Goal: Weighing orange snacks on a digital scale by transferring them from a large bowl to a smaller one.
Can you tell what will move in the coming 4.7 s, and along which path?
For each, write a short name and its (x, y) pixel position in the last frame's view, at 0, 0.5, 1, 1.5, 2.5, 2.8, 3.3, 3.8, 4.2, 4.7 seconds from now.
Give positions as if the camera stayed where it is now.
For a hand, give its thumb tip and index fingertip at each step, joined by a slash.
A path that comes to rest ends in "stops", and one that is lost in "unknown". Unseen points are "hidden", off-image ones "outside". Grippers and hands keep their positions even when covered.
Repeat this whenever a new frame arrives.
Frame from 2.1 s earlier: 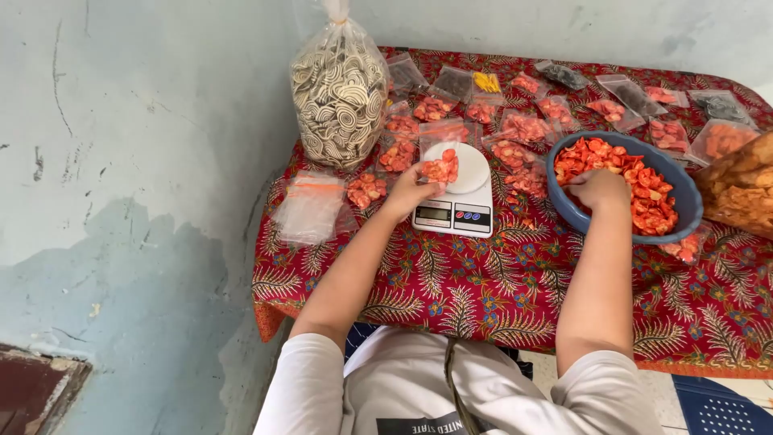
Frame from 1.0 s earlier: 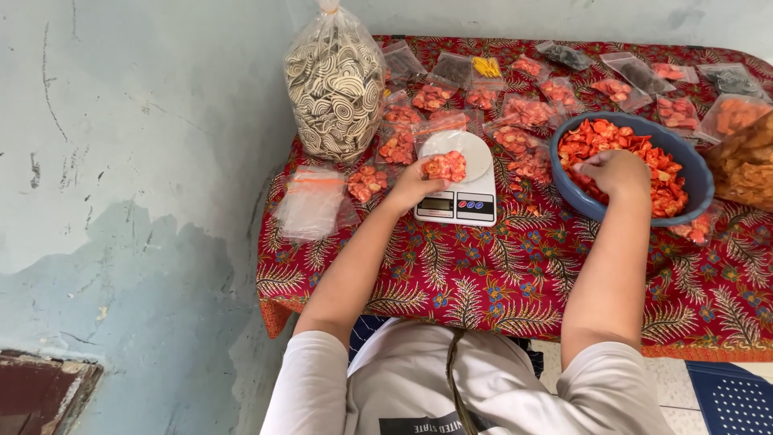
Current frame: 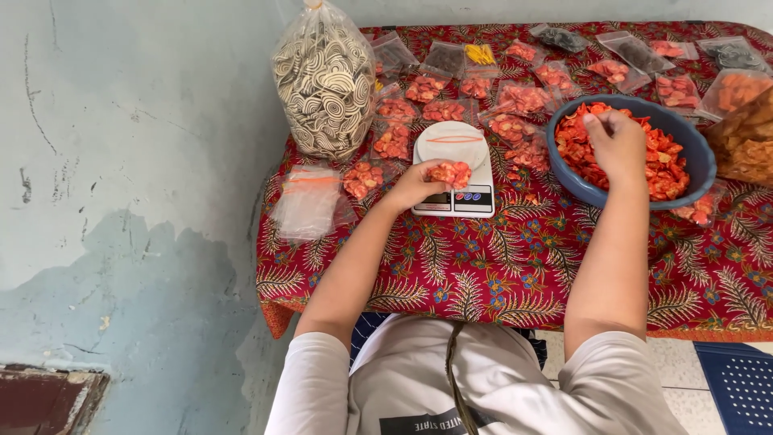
orange snack chip: (588, 117) (480, 144) hidden hidden hidden hidden hidden hidden hidden hidden
orange snack chip: hidden hidden hidden hidden hidden hidden (591, 134) (521, 134) (481, 151) (461, 160)
right hand: (587, 115)/(587, 130) (486, 141)/(489, 140) (473, 151)/(467, 149) (575, 146)/(589, 143) (574, 153)/(578, 153) (570, 150)/(577, 158) (576, 135)/(582, 133) (516, 137)/(518, 125) (486, 153)/(490, 143) (472, 159)/(471, 152)

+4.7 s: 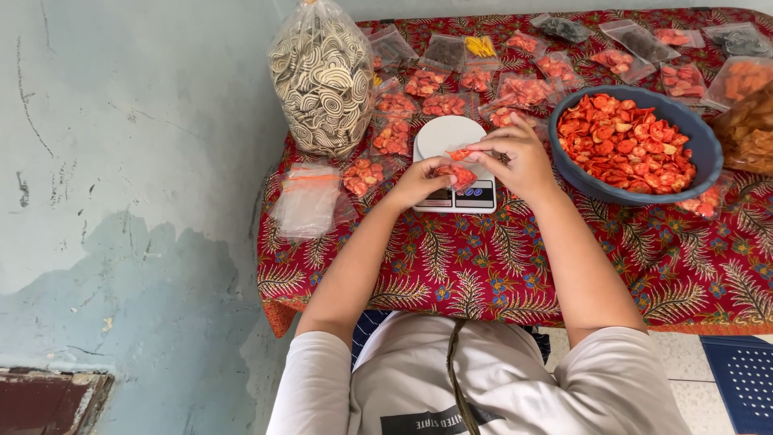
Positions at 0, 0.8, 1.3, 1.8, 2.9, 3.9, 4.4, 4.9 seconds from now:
small clear zip bag of orange snacks: (459, 174) (462, 175) (458, 163) (454, 156) (454, 160) (446, 145) (437, 139) (421, 134)
left hand: (457, 180)/(460, 162) (461, 184)/(464, 163) (453, 174)/(455, 153) (450, 167)/(449, 145) (458, 176)/(454, 148) (447, 165)/(444, 152) (442, 157)/(438, 152) (428, 149)/(424, 144)
right hand: (471, 153)/(471, 146) (473, 150)/(468, 149) (469, 171)/(481, 114) (463, 166)/(456, 148) (462, 162)/(464, 152) (465, 159)/(465, 137) (469, 153)/(466, 133) (466, 188)/(471, 142)

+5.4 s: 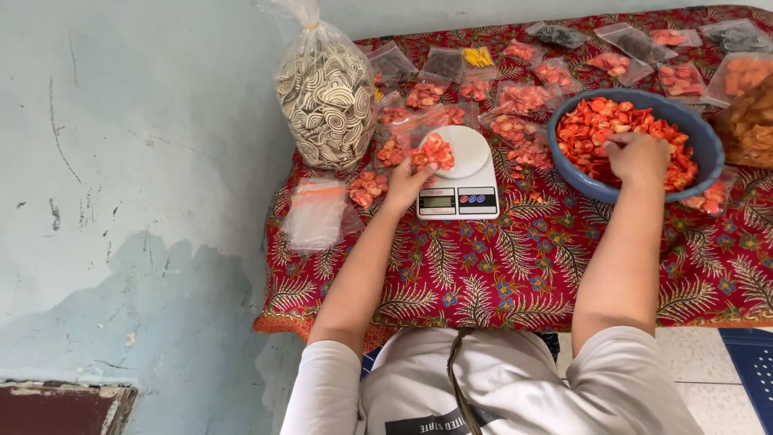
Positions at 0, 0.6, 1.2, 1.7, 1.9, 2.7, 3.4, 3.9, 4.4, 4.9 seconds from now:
small clear zip bag of orange snacks: (431, 149) (437, 151) (443, 155) (441, 157) (442, 157) (451, 162) (453, 178) (457, 185) stops
orange snack chip: hidden hidden hidden hidden hidden hidden (590, 122) (492, 138) (464, 169) (454, 170)
left hand: (435, 165)/(432, 158) (441, 167)/(437, 160) (445, 171)/(441, 166) (444, 173)/(440, 169) (446, 173)/(441, 168) (450, 177)/(448, 167) (450, 198)/(460, 173) (457, 203)/(469, 173) (455, 205)/(462, 181) (457, 206)/(465, 184)
right hand: (603, 139)/(607, 144) (578, 148)/(580, 149) (568, 151)/(579, 155) (570, 145)/(578, 152) (575, 143)/(579, 154) (586, 131)/(589, 133) (592, 117)/(588, 123) (501, 130)/(494, 127) (465, 166)/(464, 161) (466, 165)/(456, 161)

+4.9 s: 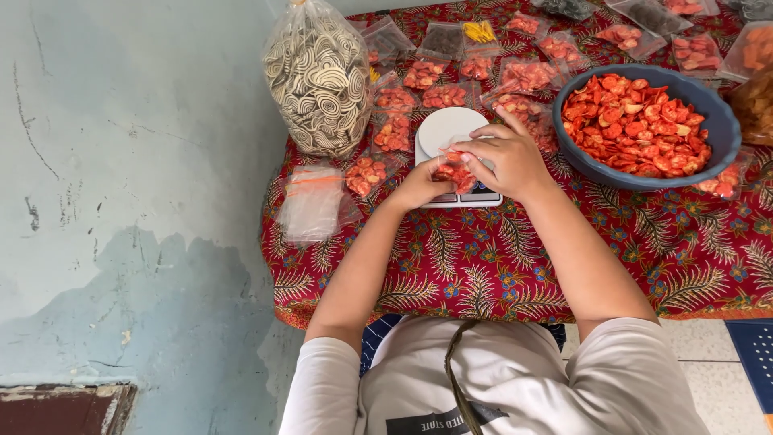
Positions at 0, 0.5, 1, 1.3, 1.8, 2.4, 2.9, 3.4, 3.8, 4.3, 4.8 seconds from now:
small clear zip bag of orange snacks: (455, 173) (457, 172) (461, 173) (461, 172) (456, 157) (454, 154) (455, 155) (455, 156) (455, 156) (464, 166) (465, 166)
orange snack chip: hidden hidden hidden hidden hidden hidden hidden hidden hidden (542, 104) (495, 138)
left hand: (457, 193)/(465, 170) (460, 194)/(467, 169) (460, 192)/(467, 161) (461, 191)/(467, 163) (455, 166)/(457, 163) (454, 164)/(457, 160) (455, 165)/(457, 159) (454, 167)/(457, 157) (455, 168)/(458, 157) (461, 177)/(465, 167) (463, 180)/(463, 165)
right hand: (466, 151)/(456, 145) (464, 161)/(456, 147) (462, 154)/(450, 137) (466, 151)/(452, 132) (512, 107)/(514, 88) (574, 134)/(578, 135) (571, 129)/(583, 131) (580, 128)/(584, 135) (594, 110)/(590, 113) (547, 105)/(542, 94) (499, 135)/(498, 129)

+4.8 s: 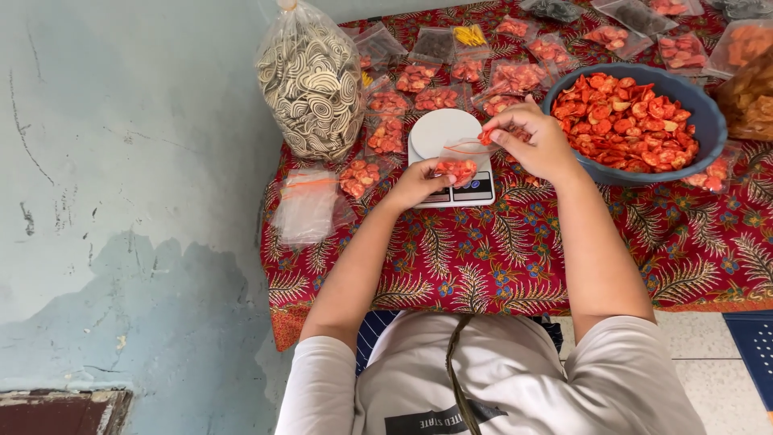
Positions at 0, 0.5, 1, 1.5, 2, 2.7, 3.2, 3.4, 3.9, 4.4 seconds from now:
small clear zip bag of orange snacks: (458, 167) (455, 166) (453, 162) (422, 135) (418, 134) (421, 136) (414, 131) (410, 128) (400, 122) (429, 131)
orange snack chip: (486, 138) (471, 148) hidden hidden hidden hidden hidden hidden hidden hidden
left hand: (456, 180)/(456, 166) (456, 178)/(458, 162) (454, 175)/(455, 160) (421, 145)/(420, 139) (422, 149)/(414, 134) (430, 154)/(420, 139) (425, 156)/(412, 135) (421, 150)/(410, 133) (405, 145)/(389, 128) (418, 154)/(409, 123)
right hand: (490, 134)/(488, 129) (477, 143)/(480, 136) (486, 125)/(473, 116) (460, 184)/(462, 133) (458, 188)/(449, 143) (459, 185)/(454, 146) (464, 175)/(461, 147) (472, 168)/(465, 145) (478, 150)/(469, 131) (492, 147)/(488, 126)

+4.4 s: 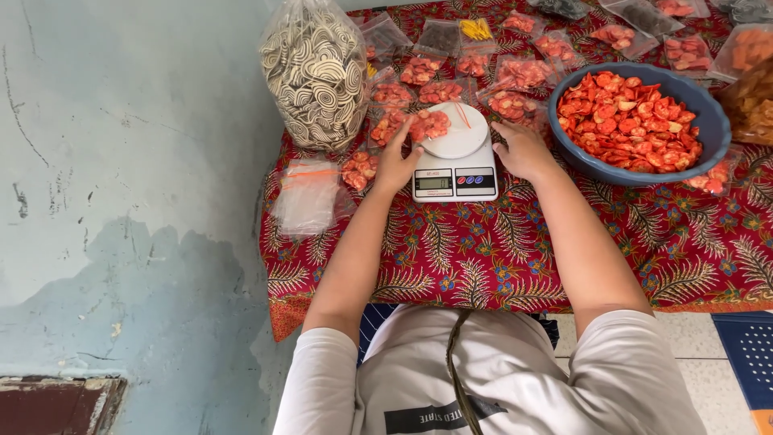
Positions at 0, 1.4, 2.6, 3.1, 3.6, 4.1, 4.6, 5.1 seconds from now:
small clear zip bag of orange snacks: (432, 124) (441, 127) stops
left hand: (421, 148)/(412, 116) (435, 153)/(426, 121) (442, 166)/(442, 136) (436, 159)/(435, 140) stops
right hand: (495, 142)/(491, 122) (477, 146)/(469, 125) (467, 139)/(464, 118) (478, 143)/(478, 136) (476, 138)/(477, 142) (470, 143)/(480, 148) (478, 142)/(469, 136) (471, 147)/(461, 136)

